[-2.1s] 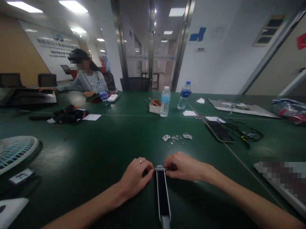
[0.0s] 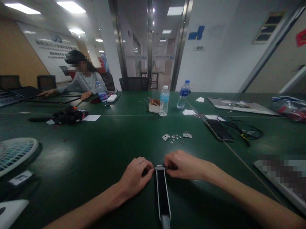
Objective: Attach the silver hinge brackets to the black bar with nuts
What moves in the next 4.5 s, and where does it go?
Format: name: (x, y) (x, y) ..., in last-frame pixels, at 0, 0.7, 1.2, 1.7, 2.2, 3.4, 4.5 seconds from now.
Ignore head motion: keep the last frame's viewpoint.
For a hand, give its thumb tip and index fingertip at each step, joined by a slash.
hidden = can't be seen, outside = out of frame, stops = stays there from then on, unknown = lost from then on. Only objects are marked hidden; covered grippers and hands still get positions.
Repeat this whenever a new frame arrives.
right hand: (169, 172)/(169, 171) (172, 175)/(170, 168) (178, 167)/(176, 162) (179, 164)/(177, 161) (181, 151)/(180, 152) (179, 146)/(181, 146) (155, 171)/(156, 169)

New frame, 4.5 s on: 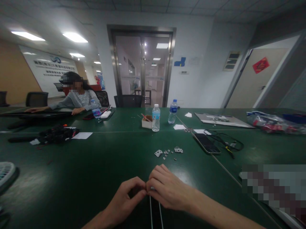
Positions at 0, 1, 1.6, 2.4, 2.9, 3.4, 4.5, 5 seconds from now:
left hand: (146, 192)/(147, 195) (143, 192)/(143, 191) (144, 193)/(146, 192) (146, 191)/(149, 190) (147, 192)/(149, 192) (147, 191)/(151, 190) (148, 194)/(148, 188) (143, 188)/(144, 187)
right hand: (148, 193)/(149, 190) (165, 192)/(165, 192) (162, 192)/(164, 193) (163, 193)/(165, 195) (165, 193)/(165, 194) unknown

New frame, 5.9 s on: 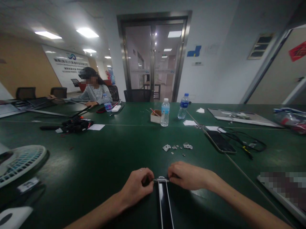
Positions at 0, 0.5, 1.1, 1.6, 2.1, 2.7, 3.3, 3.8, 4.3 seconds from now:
left hand: (153, 184)/(154, 182) (155, 182)/(158, 181) (154, 184)/(157, 182) (155, 183)/(157, 182) (154, 179)/(154, 174) (154, 180)/(156, 181) (152, 180)/(154, 178) stops
right hand: (172, 180)/(172, 182) (172, 169)/(173, 171) (177, 148)/(175, 147) (180, 151)/(181, 151) (162, 175)/(162, 173) (156, 180)/(157, 177) (179, 151)/(176, 146) (180, 150)/(178, 151) (181, 151)/(179, 150)

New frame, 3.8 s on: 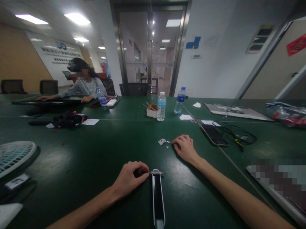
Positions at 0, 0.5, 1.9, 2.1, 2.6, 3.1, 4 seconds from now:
black bar with white frame: (158, 196) (157, 195) (157, 195) (158, 196) (157, 195) (163, 195) (164, 193)
right hand: (175, 143)/(172, 144) (175, 144)/(174, 143) (151, 168)/(150, 168) (152, 166)/(152, 166) (166, 174)/(170, 176) (166, 174)/(171, 175) (164, 171)/(169, 175)

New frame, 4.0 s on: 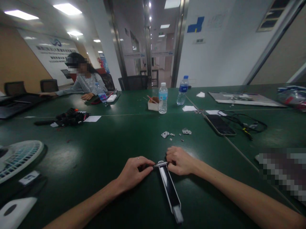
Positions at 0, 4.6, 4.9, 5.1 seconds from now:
black bar with white frame: (169, 186) (162, 183) (163, 185) (164, 186)

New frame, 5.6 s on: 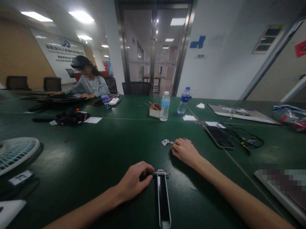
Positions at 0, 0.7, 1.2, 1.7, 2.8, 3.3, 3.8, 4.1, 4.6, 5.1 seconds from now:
small silver nut: (165, 155) (153, 170) (152, 170) hidden hidden hidden hidden hidden hidden hidden
right hand: (173, 149)/(173, 150) (153, 170)/(153, 175) (154, 171)/(153, 175) (174, 177)/(173, 177) (171, 178)/(171, 179) stops

